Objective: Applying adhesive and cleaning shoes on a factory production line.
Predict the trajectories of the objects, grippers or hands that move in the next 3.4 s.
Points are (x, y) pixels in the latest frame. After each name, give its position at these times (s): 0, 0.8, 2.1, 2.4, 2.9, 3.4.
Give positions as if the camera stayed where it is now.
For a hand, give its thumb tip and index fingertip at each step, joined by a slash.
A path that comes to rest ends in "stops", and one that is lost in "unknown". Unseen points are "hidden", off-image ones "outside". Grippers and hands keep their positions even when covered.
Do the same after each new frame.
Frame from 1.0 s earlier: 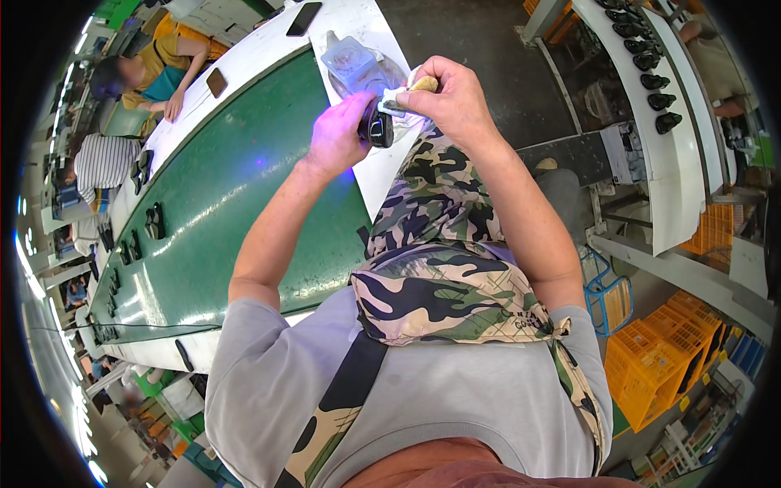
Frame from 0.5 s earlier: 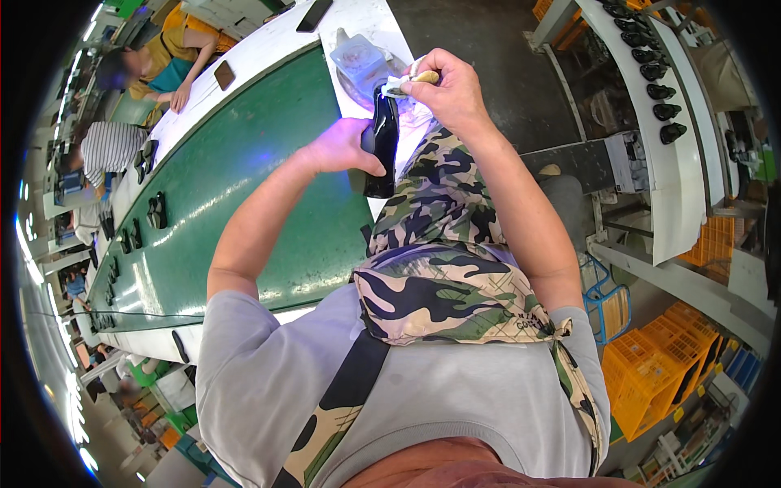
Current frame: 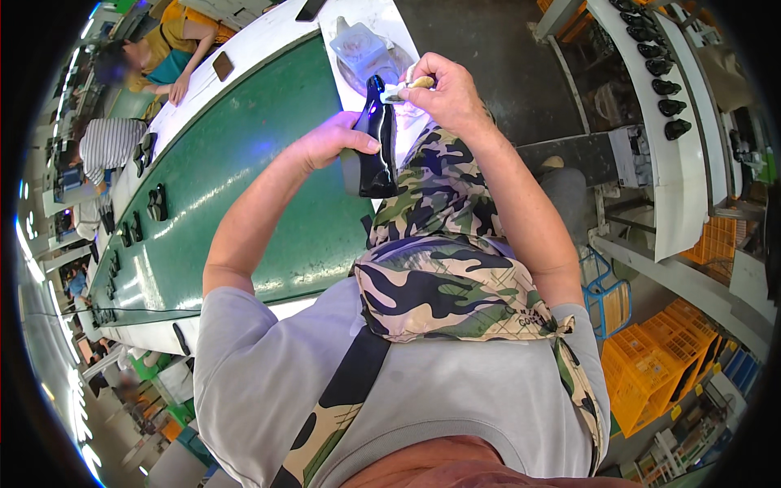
glossy black shoe: (376, 139) (372, 131) (371, 132) (375, 127) (388, 101) outside
small wooden-handled brush with white cloth: (404, 89) (403, 112) (421, 112) (423, 106) (506, 99) (539, 153)
left hand: (375, 150)/(387, 136) (367, 113)/(381, 117) (354, 119)/(388, 116) (359, 113)/(394, 108) (366, 79)/(407, 91) outside
right hand: (403, 92)/(415, 85) (400, 118)/(412, 110) (422, 120)/(437, 114) (427, 111)/(442, 104) (504, 102)/(513, 102) (537, 151)/(544, 154)

